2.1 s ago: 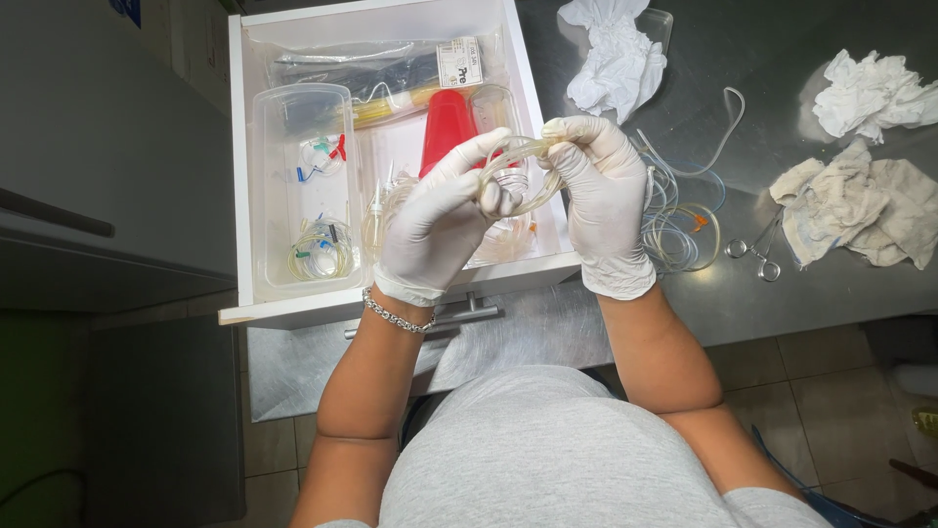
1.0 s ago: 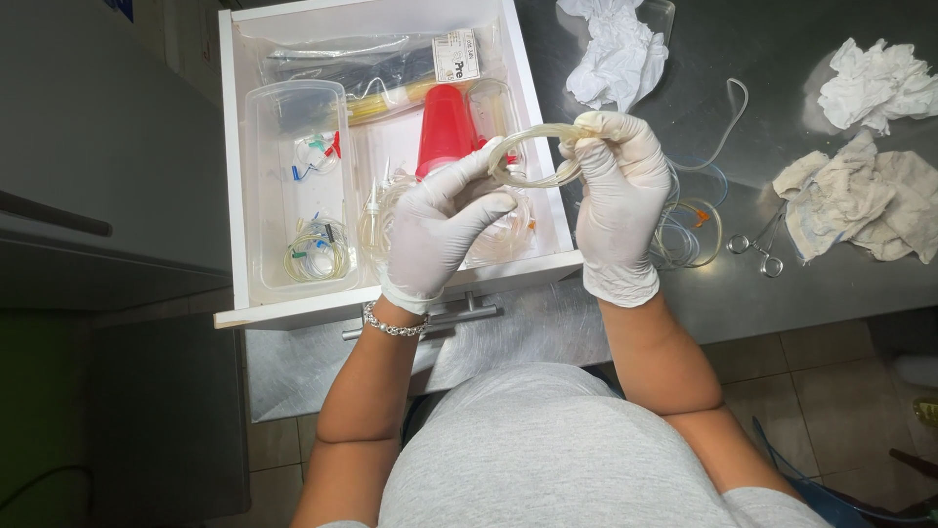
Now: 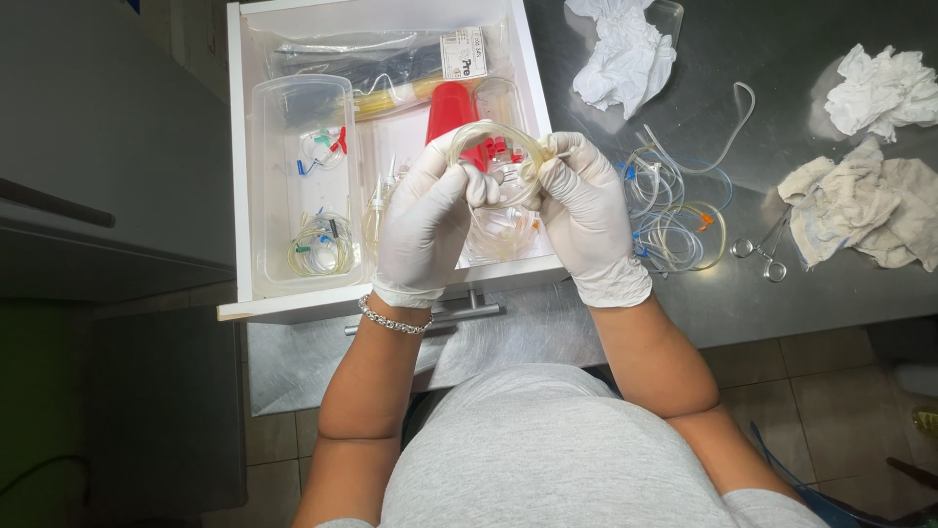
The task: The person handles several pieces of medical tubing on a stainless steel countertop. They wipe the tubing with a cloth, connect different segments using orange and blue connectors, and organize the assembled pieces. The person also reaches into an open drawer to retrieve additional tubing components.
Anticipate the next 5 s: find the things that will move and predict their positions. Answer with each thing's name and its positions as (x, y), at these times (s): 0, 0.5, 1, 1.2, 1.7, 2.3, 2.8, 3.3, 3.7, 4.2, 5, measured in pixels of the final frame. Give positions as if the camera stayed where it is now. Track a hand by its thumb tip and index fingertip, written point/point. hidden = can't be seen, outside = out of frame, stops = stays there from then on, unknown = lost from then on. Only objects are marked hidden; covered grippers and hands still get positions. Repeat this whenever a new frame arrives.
coiled yellowish tubing: (498, 163) (354, 125) (326, 226) (335, 244) stops
tubing with orange connector: (696, 236) (696, 236) (696, 236) (696, 236) (696, 236) (679, 230) (693, 234) (775, 154) outside outside (768, 182)
left hand: (468, 168)/(479, 123) (327, 137)/(324, 100) (300, 206)/(319, 205) (300, 230)/(319, 233) (392, 188)/(394, 160) (670, 252)/(678, 231) (655, 276)/(658, 263) (614, 270)/(611, 251) (618, 262)/(603, 255) (673, 240)/(660, 226) (738, 214)/(735, 199)
right hand: (543, 156)/(546, 149) (515, 173)/(515, 118) (537, 170)/(529, 136) (572, 162)/(564, 126) (725, 191)/(730, 166) (680, 246)/(684, 231) (704, 228)/(706, 211) (835, 170)/(849, 162) outside outside (745, 223)/(752, 222)

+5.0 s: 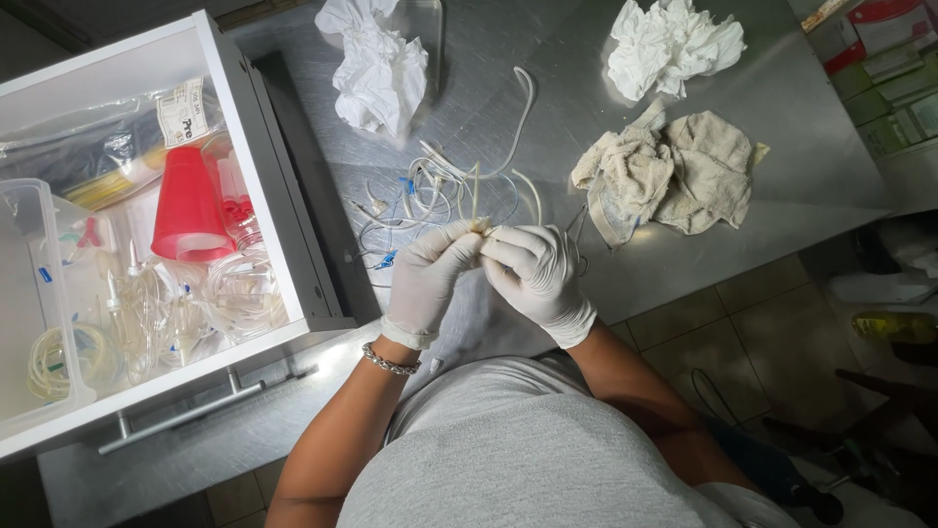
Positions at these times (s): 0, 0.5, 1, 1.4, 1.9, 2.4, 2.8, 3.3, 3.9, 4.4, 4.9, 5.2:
tubing with orange connector: (495, 198) (480, 152) (540, 215) (528, 204) (533, 264) (513, 235) (508, 176) (522, 214) (527, 207) (550, 163) (522, 249) (499, 254)
beige cloth with blue patch: (623, 176) (621, 176) (583, 196) (583, 186) (590, 196) (580, 192) (570, 194) (575, 201) (577, 195) (574, 189) (582, 191) (582, 191)
left hand: (480, 236)/(482, 217) (481, 206)/(482, 180) (535, 223)/(538, 212) (542, 244)/(531, 244) (524, 284)/(507, 279) (473, 275)/(468, 277) (502, 247)/(498, 254) (479, 311)/(474, 299) (432, 265)/(431, 205) (534, 237)/(516, 232) (484, 298)/(457, 306) (438, 319)/(409, 324)
right hand: (491, 243)/(486, 245) (631, 219)/(640, 217) (568, 239)/(573, 219) (553, 224)/(552, 213) (604, 198)/(598, 192) (584, 203)/(576, 194) (515, 239)/(521, 235) (578, 201)/(580, 218) (591, 178)/(589, 166) (576, 187)/(574, 175) (600, 173)/(597, 160) (599, 169)/(602, 157)

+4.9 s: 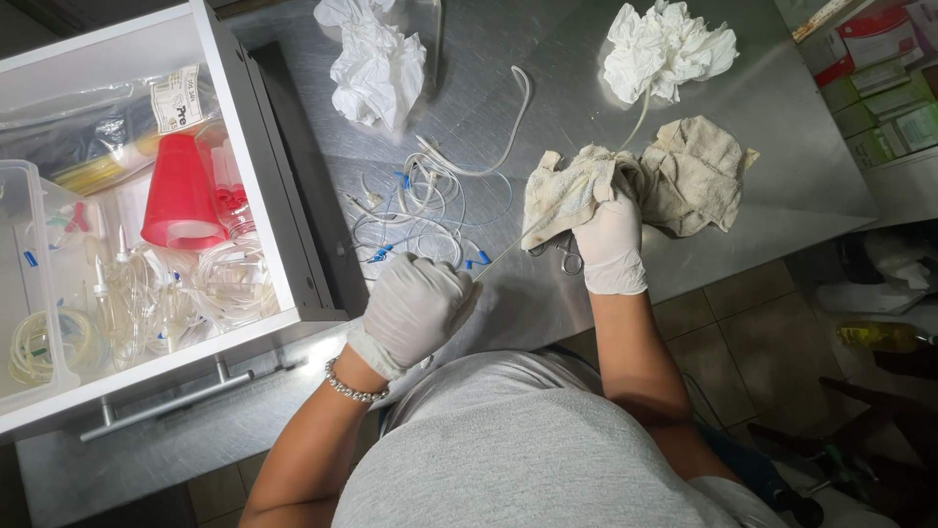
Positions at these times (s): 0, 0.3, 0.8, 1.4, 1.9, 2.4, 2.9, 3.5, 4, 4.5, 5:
tubing with orange connector: (513, 246) (491, 251) (433, 218) (496, 160) (497, 241) (365, 157) (450, 167) (495, 222) (498, 201) (482, 213) (451, 187)
left hand: (473, 294)/(447, 300) (426, 312)/(398, 317) (397, 262)/(371, 286) (504, 209)/(502, 223) (453, 273)/(436, 279) (345, 190)/(391, 209) (361, 144)/(407, 163) (492, 233)/(505, 217) (496, 244)/(458, 209) (458, 214)/(472, 193) (411, 199)/(438, 201)
right hand: (593, 174)/(590, 160) (592, 170)/(595, 158) (651, 152)/(631, 143) (541, 195)/(534, 190) (602, 154)/(596, 148) (608, 161)/(611, 147) (522, 259)/(511, 223) (488, 240)/(491, 217) (511, 222)/(516, 212) (498, 240)/(522, 223) (484, 251)/(485, 242)

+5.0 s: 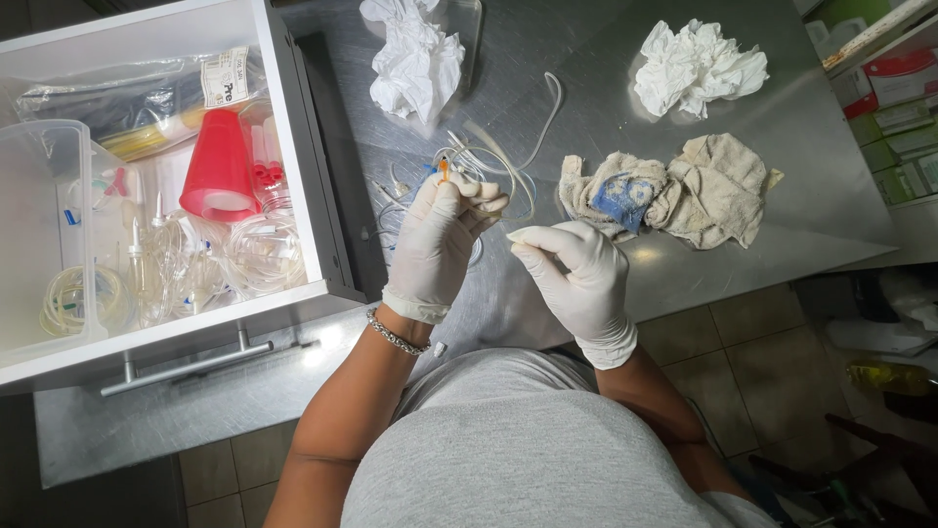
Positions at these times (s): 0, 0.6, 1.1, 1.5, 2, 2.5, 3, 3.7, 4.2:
tubing with orange connector: (491, 176) (531, 235) (513, 231) (503, 224) (521, 221) (526, 262) (517, 261) (514, 253) (515, 250)
left hand: (452, 184)/(476, 190) (505, 218)/(521, 237) (469, 204)/(494, 213) (462, 209)/(488, 214) (487, 220)/(506, 234) (513, 232)/(522, 259) (510, 264)/(524, 265) (527, 256)/(536, 253) (514, 241)/(511, 237)
right hand: (516, 242)/(519, 232) (559, 204)/(568, 164) (565, 205)/(575, 182) (516, 247)/(508, 240) (563, 193)/(565, 188) (530, 224)/(527, 216) (529, 241)/(512, 228) (519, 242)/(514, 231) (518, 236)/(517, 227)

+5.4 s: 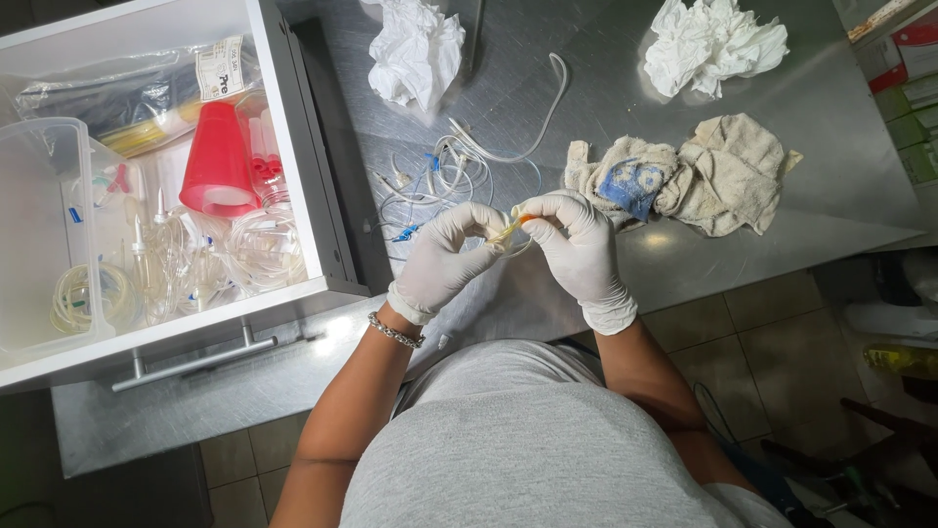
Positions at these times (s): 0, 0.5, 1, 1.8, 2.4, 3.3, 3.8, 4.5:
tubing with orange connector: (511, 235) (524, 219) (479, 230) outside (94, 285) stops
thin clear tubing with blue connector: hidden hidden hidden (446, 271) (446, 271) (446, 271) (446, 271) (473, 217)
left hand: (509, 245)/(509, 229) (489, 227)/(485, 184) (458, 246)/(452, 223) outside (24, 273)/(42, 265) (442, 265)/(448, 246) (434, 276)/(434, 262) (441, 235)/(443, 216)
right hand: (522, 218)/(525, 210) (540, 202)/(544, 191) (497, 220)/(501, 183) (354, 261)/(344, 208) (416, 243)/(414, 197) (532, 220)/(523, 210) (504, 216)/(491, 207) (503, 188)/(501, 179)

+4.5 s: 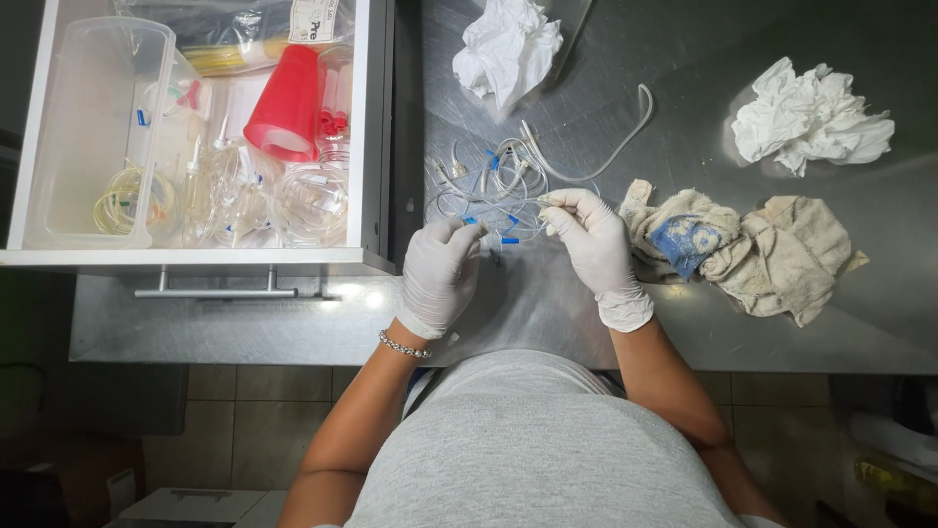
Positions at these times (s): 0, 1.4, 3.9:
beige cloth with blue patch: (683, 235) (705, 245) (708, 224)
thin clear tubing with blue connector: (509, 230) (604, 142) (594, 128)
left hand: (474, 241)/(481, 225) (612, 143)/(618, 125) outside
right hand: (547, 212)/(548, 203) (810, 240)/(815, 236) (786, 219)/(780, 202)

